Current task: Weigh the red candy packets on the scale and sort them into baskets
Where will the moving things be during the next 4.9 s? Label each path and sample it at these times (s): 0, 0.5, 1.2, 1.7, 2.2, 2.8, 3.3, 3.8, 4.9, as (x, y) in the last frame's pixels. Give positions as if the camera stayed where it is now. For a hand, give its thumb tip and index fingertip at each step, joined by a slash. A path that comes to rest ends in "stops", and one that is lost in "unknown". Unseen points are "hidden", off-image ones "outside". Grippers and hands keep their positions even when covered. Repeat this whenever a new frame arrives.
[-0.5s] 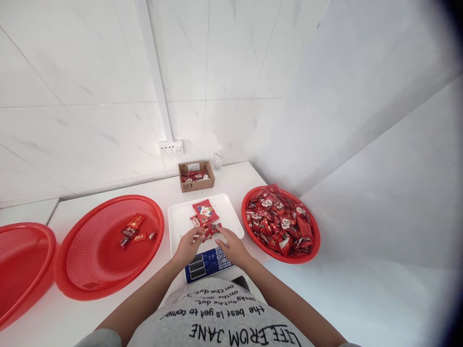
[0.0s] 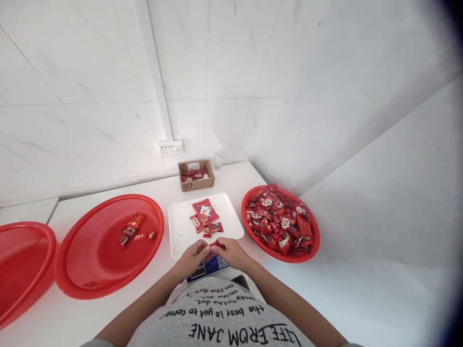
red mesh basket with a few candies: (110, 245) (110, 245) (111, 243) (83, 258) (46, 277) stops
red plastic mesh basket: (16, 270) (16, 270) (16, 270) (43, 238) (60, 218) (108, 205) (140, 196) stops
small red candy packet: (216, 245) (213, 257) hidden hidden hidden hidden hidden hidden hidden
left hand: (212, 246)/(210, 252) (214, 245)/(215, 256) (156, 241)/(151, 233) unknown
right hand: (211, 247)/(215, 254) (211, 243)/(219, 256) (263, 224)/(258, 232) (261, 225)/(257, 234) (258, 225)/(254, 231) stops

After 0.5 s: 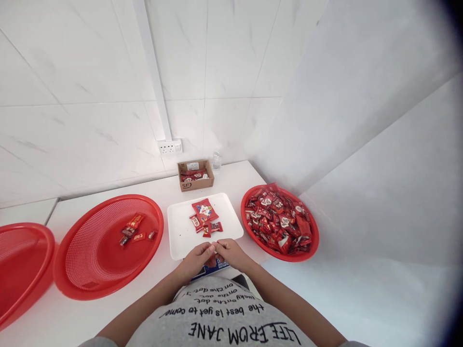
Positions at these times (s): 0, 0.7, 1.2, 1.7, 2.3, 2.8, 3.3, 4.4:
red mesh basket with a few candies: (109, 245) (110, 244) (82, 259) (45, 279) stops
red plastic mesh basket: (16, 270) (16, 270) (43, 238) (59, 219) (107, 206) (140, 197) stops
left hand: (214, 244)/(215, 256) (155, 241)/(150, 234) unknown
right hand: (211, 243)/(218, 256) (262, 224)/(257, 232) (261, 225)/(256, 233) (258, 225)/(254, 230) stops

